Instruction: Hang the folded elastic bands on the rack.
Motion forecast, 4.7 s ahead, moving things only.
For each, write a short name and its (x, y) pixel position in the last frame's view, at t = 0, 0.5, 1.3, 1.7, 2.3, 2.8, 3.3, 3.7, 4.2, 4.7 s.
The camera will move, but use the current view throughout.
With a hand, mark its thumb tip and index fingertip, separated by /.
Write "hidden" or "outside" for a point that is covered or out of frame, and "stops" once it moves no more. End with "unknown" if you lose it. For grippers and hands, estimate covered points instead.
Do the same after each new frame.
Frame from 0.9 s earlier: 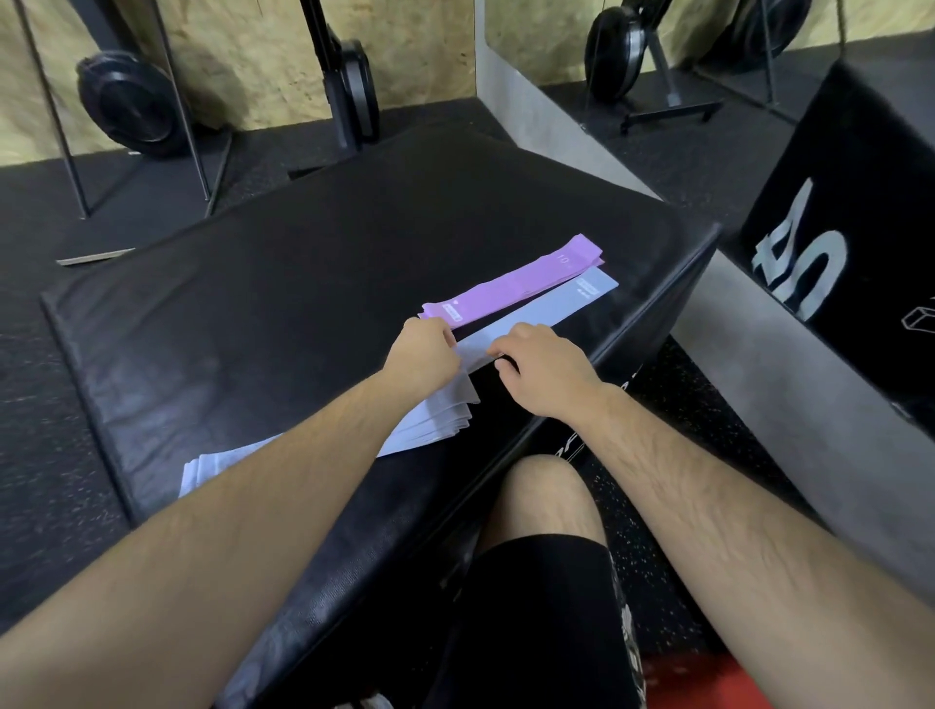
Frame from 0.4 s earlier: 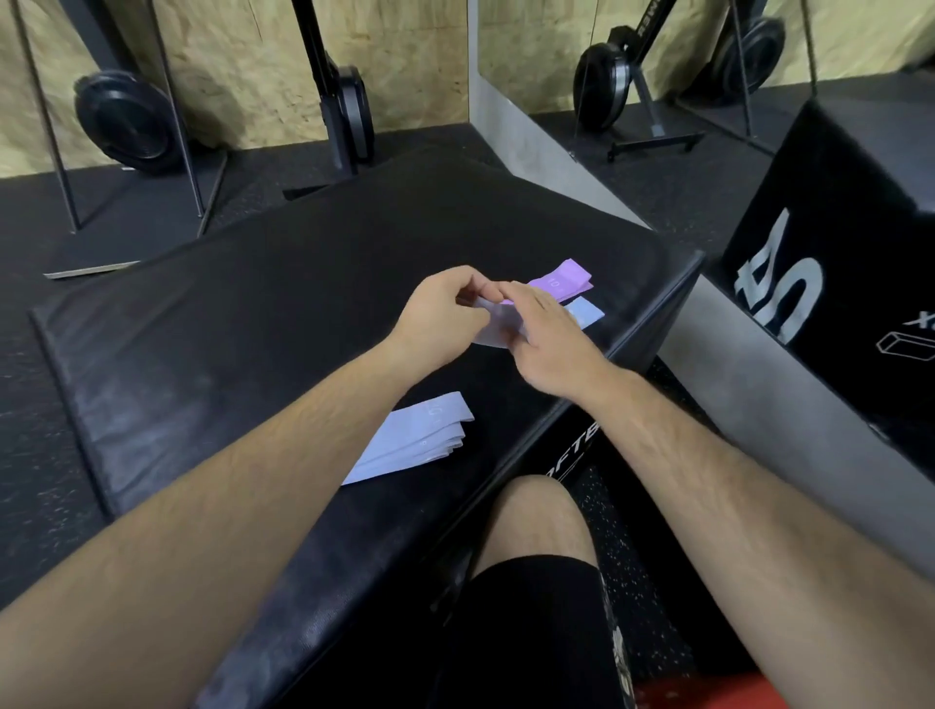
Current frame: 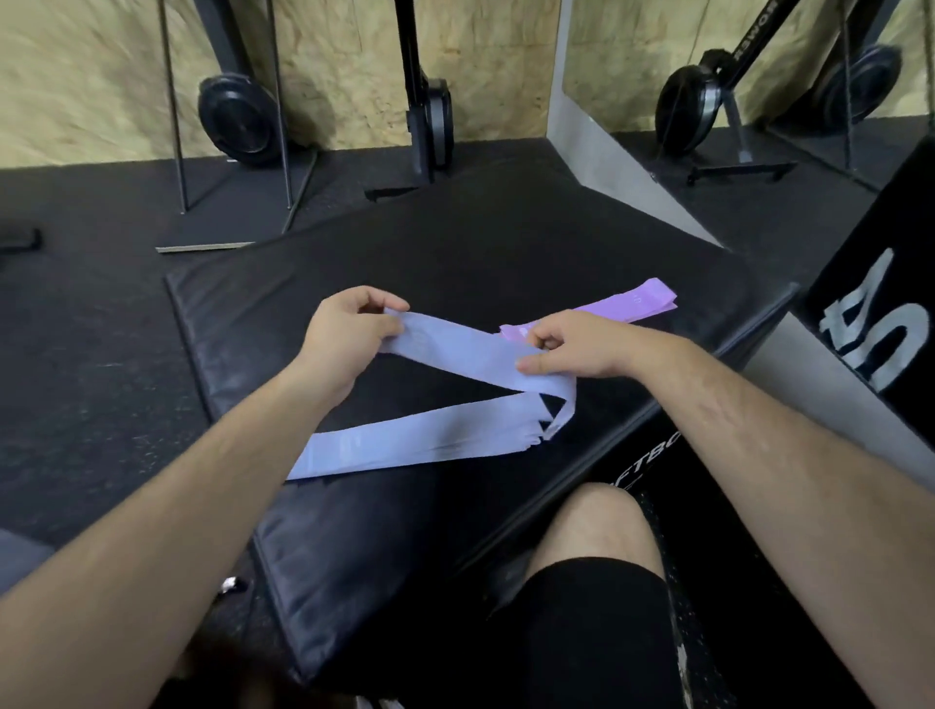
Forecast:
single light blue elastic band: (479, 354) (405, 434) hidden hidden hidden hidden hidden hidden hidden hidden
stack of light blue elastic bands: (416, 440) (416, 440) (422, 440) (429, 438) (420, 436) (418, 446) (159, 365) outside outside outside
left hand: (394, 328)/(403, 313) (285, 430)/(304, 415) (344, 471)/(353, 425) (357, 472)/(367, 428) (393, 447)/(391, 415) (373, 477)/(379, 451) (82, 409)/(71, 379) outside unknown
right hand: (520, 365)/(553, 360) (483, 407)/(489, 406) (484, 466)/(471, 404) (509, 465)/(499, 410) (442, 448)/(439, 418) (446, 450)/(440, 435) (269, 389)/(209, 396) outside outside outside

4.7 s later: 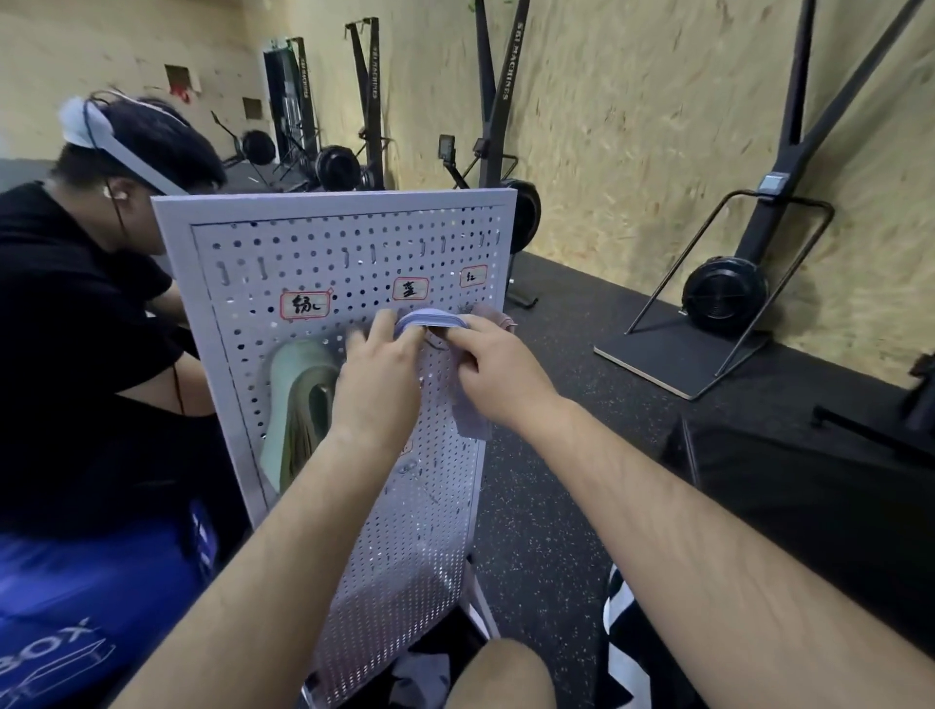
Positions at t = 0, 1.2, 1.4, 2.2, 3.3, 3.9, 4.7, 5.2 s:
stack of light blue elastic bands: (430, 319) (421, 381) stops
purple elastic bands: outside outside outside outside outside (690, 596) (452, 547) (430, 492)
left hand: (382, 361)/(409, 321) (487, 463)/(487, 438) (652, 555)/(648, 523) outside outside (578, 559)/(593, 548) (449, 529)/(452, 528) (402, 500)/(405, 503)
right hand: (469, 357)/(438, 342) (538, 456)/(522, 434) (708, 563)/(685, 531) outside outside (712, 575)/(717, 584) (476, 531)/(481, 519) (469, 479)/(472, 466)

